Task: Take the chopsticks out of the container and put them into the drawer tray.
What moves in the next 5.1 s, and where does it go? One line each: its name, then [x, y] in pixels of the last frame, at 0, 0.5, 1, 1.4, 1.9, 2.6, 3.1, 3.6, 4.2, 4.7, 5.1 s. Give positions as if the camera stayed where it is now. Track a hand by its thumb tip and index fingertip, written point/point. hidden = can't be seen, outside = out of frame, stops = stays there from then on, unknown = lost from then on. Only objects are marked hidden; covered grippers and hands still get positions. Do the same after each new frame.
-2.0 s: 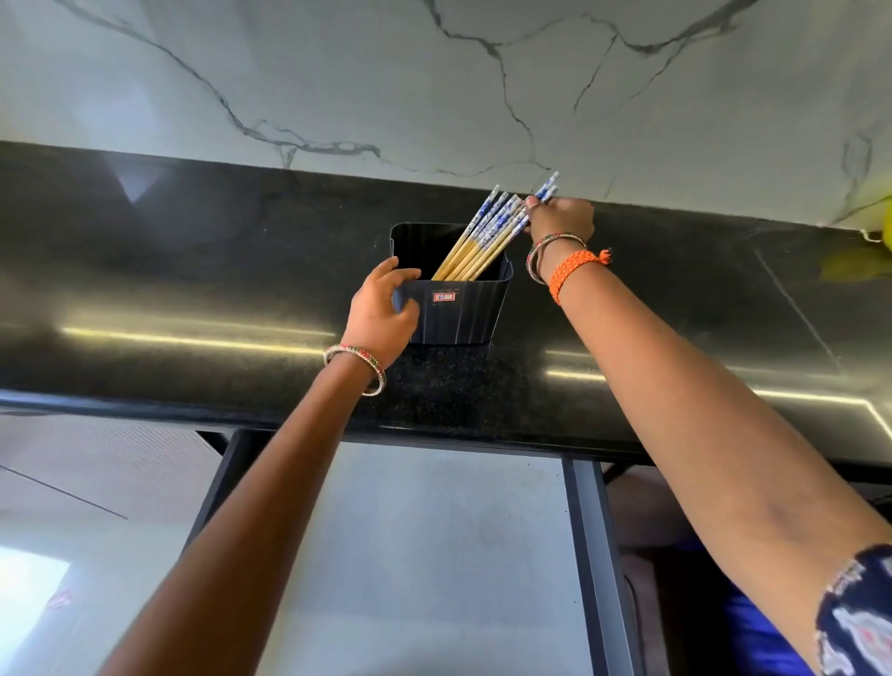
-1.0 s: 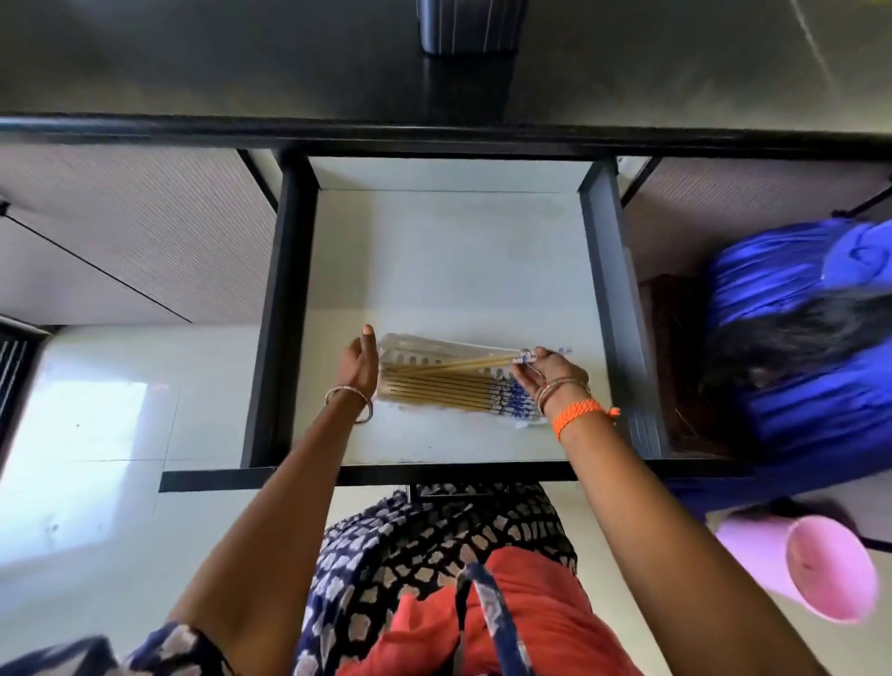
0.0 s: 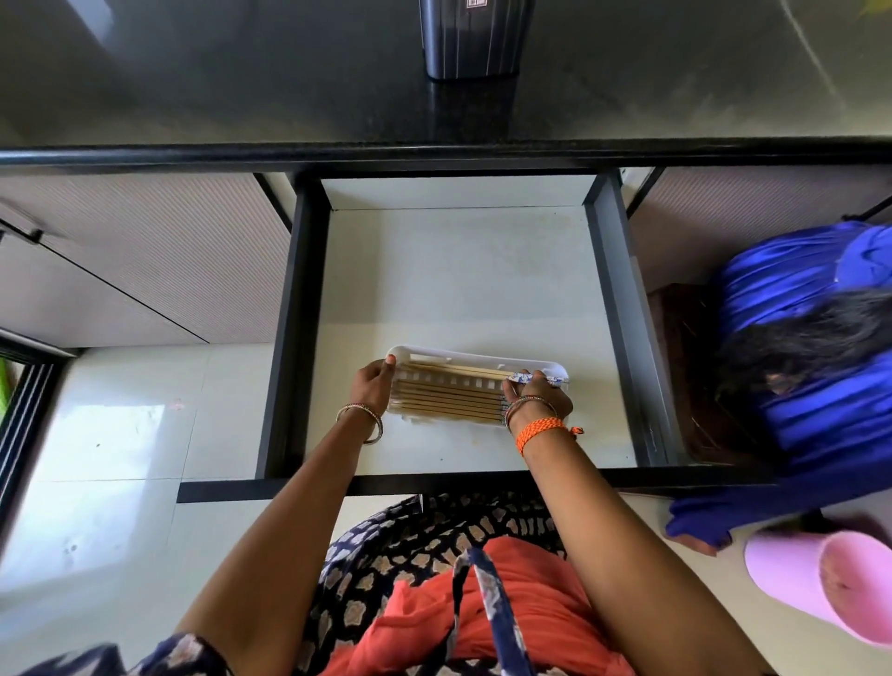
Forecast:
pair of wooden chopsticks with blue-white tops: hidden hidden hidden hidden hidden outside outside [543, 13] [493, 395] [462, 376] [459, 379]
white plastic tray: [475, 387] [475, 387] [475, 387] [475, 387] [475, 387] [475, 387] [475, 387] [475, 387] [474, 393] [457, 368] [457, 367]
left hand: [391, 355]/[401, 372] [392, 357]/[400, 372] [391, 357]/[400, 370] [391, 358]/[401, 368] [394, 195]/[403, 177] outside outside [399, 124]/[413, 99] [391, 370]/[385, 376] [375, 374]/[382, 387] [373, 373]/[378, 385]
right hand: [532, 375]/[525, 373] [528, 386]/[535, 389] [502, 391]/[514, 383] [502, 389]/[499, 380] [515, 223]/[510, 197] outside outside outside [547, 373]/[545, 380] [508, 352]/[518, 351] [515, 370]/[513, 363]

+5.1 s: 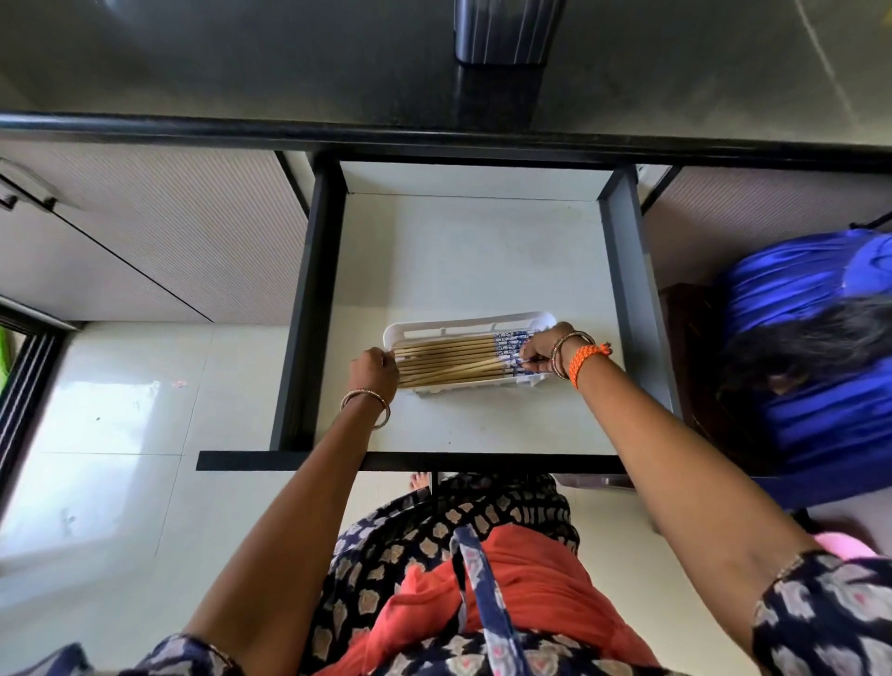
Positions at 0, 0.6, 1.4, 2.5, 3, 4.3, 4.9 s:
pair of wooden chopsticks with blue-white tops: hidden hidden hidden outside outside [472, 362] [462, 355]
left hand: [387, 356]/[390, 367] [386, 354]/[387, 367] [390, 358]/[394, 362] outside outside [397, 373]/[395, 365] [394, 374]/[394, 367]
right hand: [526, 358]/[525, 351] [513, 351]/[513, 348] [500, 356]/[486, 367] outside outside [532, 343]/[535, 343] [510, 354]/[475, 336]

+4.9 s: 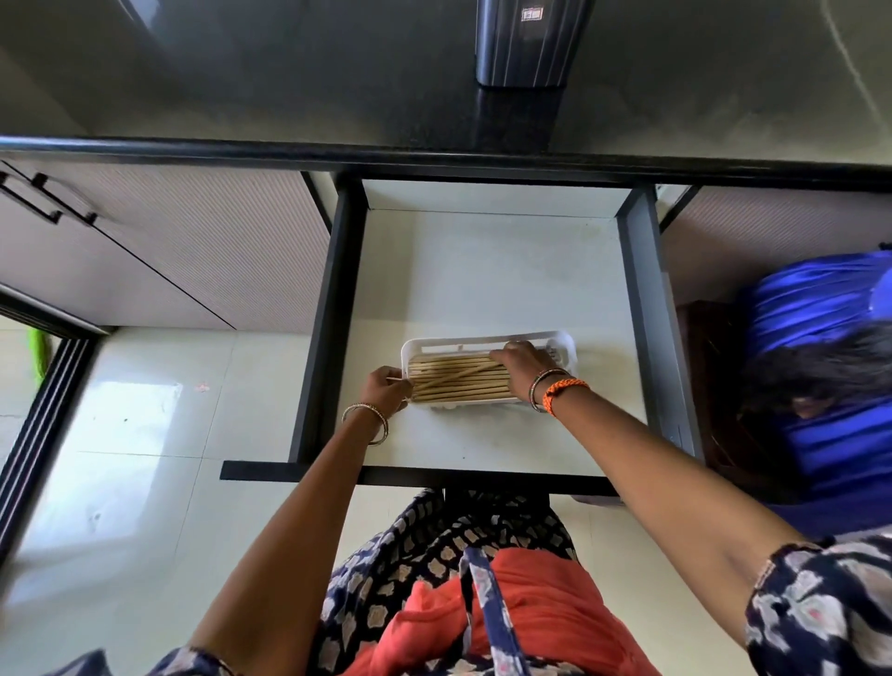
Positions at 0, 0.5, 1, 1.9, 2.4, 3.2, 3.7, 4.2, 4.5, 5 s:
pair of wooden chopsticks with blue-white tops: hidden hidden hidden outside outside [621, 86] [522, 356] [505, 365] [493, 372] [485, 375]
left hand: [409, 388]/[409, 381] [412, 385]/[388, 371] [409, 282]/[413, 275] outside/[513, 6] outside/[511, 6] [478, 111]/[484, 87] [390, 362]/[393, 348] [409, 391]/[404, 377] stops
right hand: [525, 371]/[490, 352] [522, 381]/[510, 380] [541, 246]/[531, 246] outside outside [697, 50]/[687, 65] [573, 338]/[574, 346] [549, 345]/[546, 350] [535, 359]/[526, 357] [543, 358]/[538, 352]

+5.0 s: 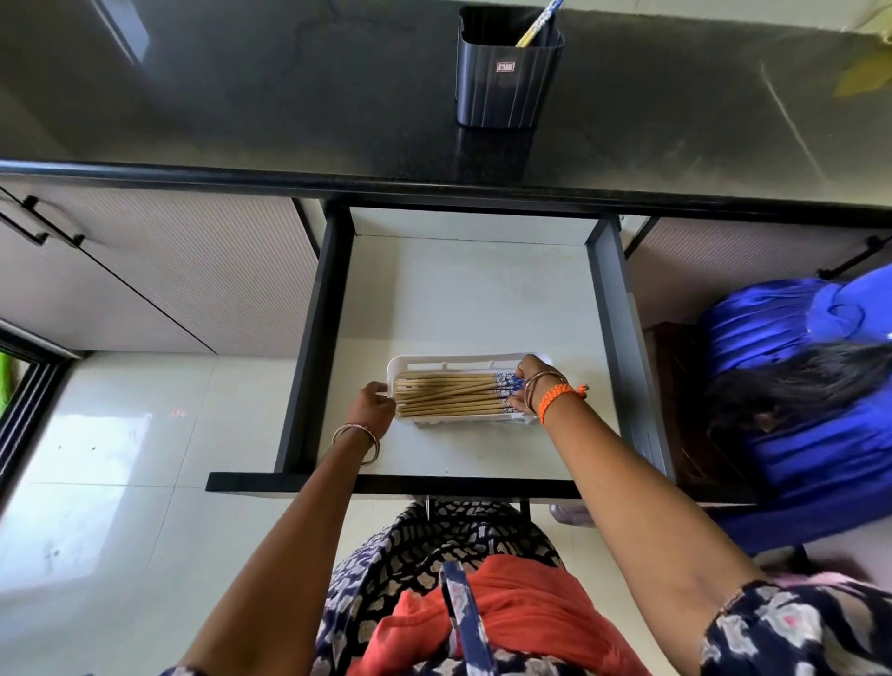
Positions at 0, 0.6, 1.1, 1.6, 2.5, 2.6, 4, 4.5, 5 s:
pair of wooden chopsticks with blue-white tops: [530, 35] [530, 35] [530, 35] [526, 38] [474, 289] [477, 325] [458, 371] hidden hidden
left hand: [389, 408]/[391, 396] [395, 334]/[395, 320] [462, 49]/[472, 32] [459, 56]/[472, 36] [376, 330]/[384, 319] [379, 354]/[385, 346] [384, 378]/[386, 369] [391, 385]/[391, 383] [391, 397]/[397, 401]
right hand: [522, 372]/[517, 367] [509, 343]/[502, 349] [577, 26]/[569, 25] outside [543, 295]/[542, 286] [540, 332]/[535, 323] [510, 374]/[502, 363] [513, 377]/[478, 368] [481, 424]/[471, 348]

